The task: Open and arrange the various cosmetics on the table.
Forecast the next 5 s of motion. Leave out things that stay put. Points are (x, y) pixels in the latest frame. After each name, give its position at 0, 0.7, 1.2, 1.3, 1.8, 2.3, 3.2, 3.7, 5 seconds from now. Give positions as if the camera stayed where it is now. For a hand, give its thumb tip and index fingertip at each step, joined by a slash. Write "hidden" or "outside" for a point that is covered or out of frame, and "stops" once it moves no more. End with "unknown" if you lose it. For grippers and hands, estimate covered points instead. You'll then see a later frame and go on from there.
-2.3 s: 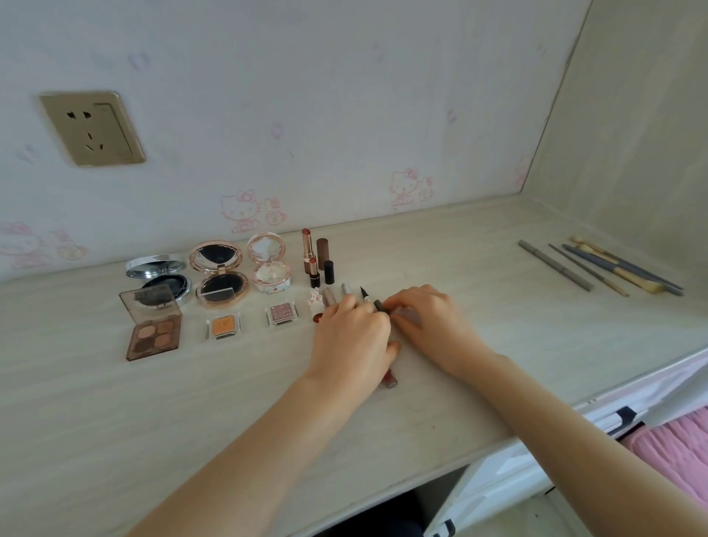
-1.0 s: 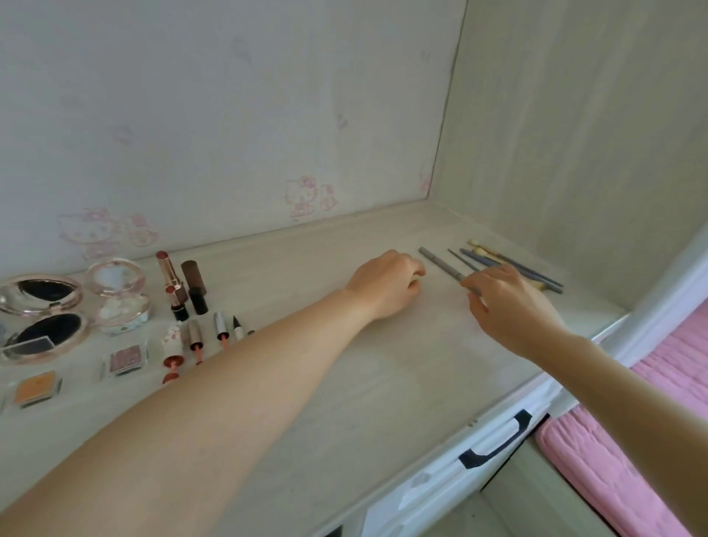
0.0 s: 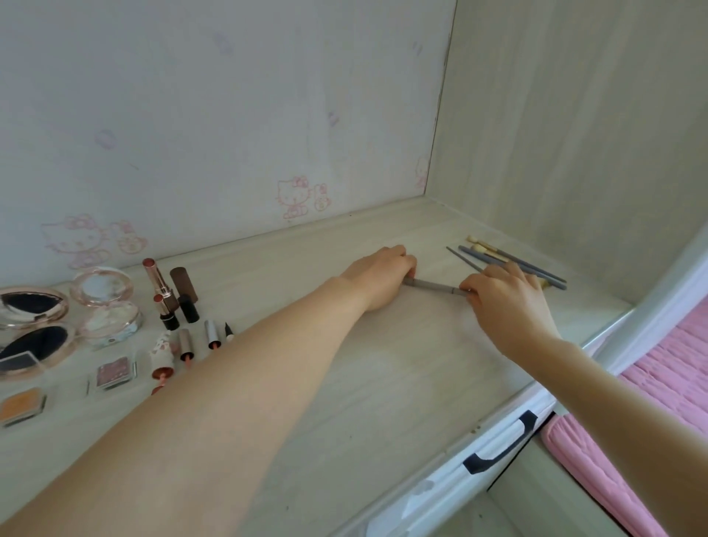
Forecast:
gray eyebrow pencil: (434, 287) (354, 323) (99, 378) (63, 392) outside outside outside outside (277, 385)
gray eyebrow pencil cap: hidden (402, 345) (79, 497) (11, 529) outside outside outside hidden hidden
left hand: (397, 273)/(407, 276) (306, 304)/(310, 296) (128, 345)/(143, 323) (103, 350)/(122, 323) (24, 398)/(25, 382) (28, 496)/(71, 460) outside/(46, 474) (4, 485)/outside (314, 446)/(297, 337)
right hand: (474, 291)/(464, 286) (404, 330)/(394, 321) (194, 428)/(186, 417) (152, 441)/(144, 433) (89, 441)/(83, 424) (101, 461)/(108, 442) (122, 449)/(119, 436) (115, 444)/(116, 419) (325, 364)/(317, 350)

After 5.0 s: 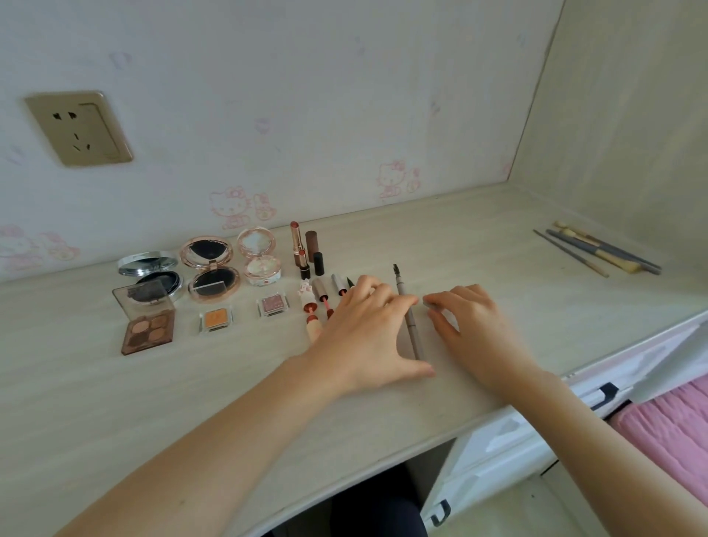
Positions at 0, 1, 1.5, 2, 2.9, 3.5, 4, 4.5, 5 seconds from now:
gray eyebrow pencil: (410, 319) (402, 319) (386, 305) (386, 305) (378, 288) stops
left hand: (441, 365)/(421, 287) (419, 364)/(403, 346) (402, 334)/(388, 327) (405, 345)/(385, 332) (457, 300)/(463, 291) (537, 265)/(547, 264) (577, 247)/(575, 250) (586, 251)/(582, 254) (577, 252)/(574, 255)
right hand: (435, 314)/(427, 303) (440, 321)/(428, 308) (403, 303)/(394, 295) (398, 306)/(386, 298) (505, 297)/(494, 282) (616, 275)/(600, 270) (631, 229)/(619, 226) (622, 245)/(619, 247) (608, 248)/(615, 246)

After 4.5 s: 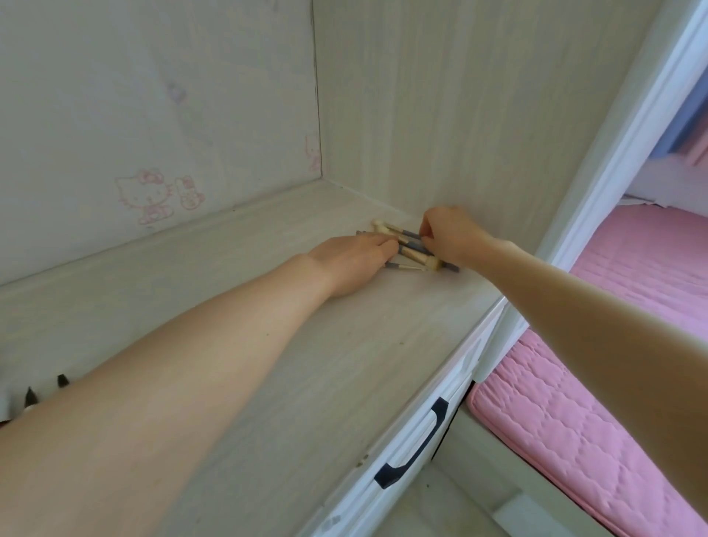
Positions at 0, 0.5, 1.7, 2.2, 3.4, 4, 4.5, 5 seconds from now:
bunch of three gray and gold makeup brushes: (396, 255) (383, 265) (376, 258) (286, 242) outside outside outside outside
pair of gray and gold makeup brushes: (417, 242) (420, 243) (439, 229) (396, 222) outside outside outside outside
left hand: (387, 254)/(386, 258) (378, 259)/(375, 263) (373, 254)/(377, 255) (300, 241)/(299, 257) outside outside outside unknown
right hand: (427, 236)/(426, 238) (413, 243)/(422, 239) (427, 229)/(427, 240) (384, 222)/(379, 227) outside outside outside outside

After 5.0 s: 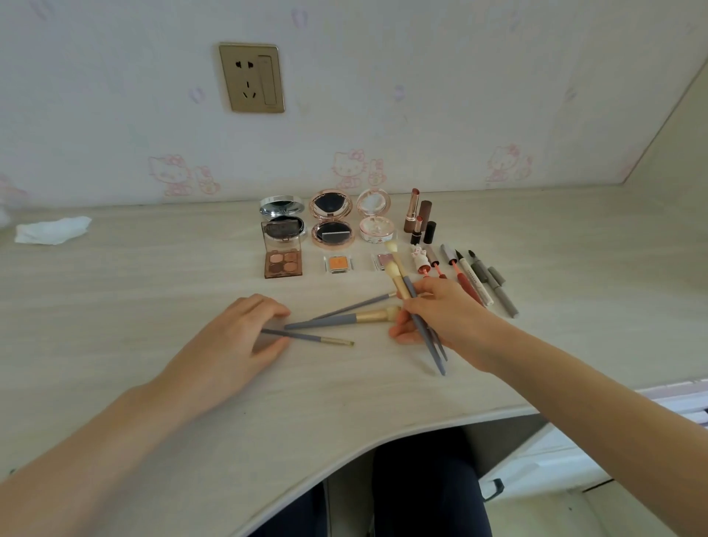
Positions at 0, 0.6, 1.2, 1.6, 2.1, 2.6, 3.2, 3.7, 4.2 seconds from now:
bunch of three gray and gold makeup brushes: (326, 321) (344, 318) (338, 317) (332, 318) (338, 318) (345, 317) (333, 319) (333, 317) (336, 308)
pair of gray and gold makeup brushes: (418, 313) (424, 302) (410, 302) (409, 302) (372, 277) (326, 315) (338, 342) (331, 342) (334, 326)
left hand: (287, 337)/(291, 314) (353, 323)/(362, 305) (343, 320)/(358, 295) (339, 322)/(334, 312) (381, 295)/(377, 291) (328, 327)/(338, 325) (330, 353)/(342, 332) (323, 353)/(335, 318) (310, 339)/(332, 318)
right hand: (401, 303)/(394, 297) (412, 294)/(404, 295) (400, 287)/(387, 285) (400, 287)/(387, 290) (374, 266)/(363, 266) (402, 258)/(404, 239) (402, 319)/(372, 314) (382, 346)/(364, 322) (387, 327)/(371, 311)

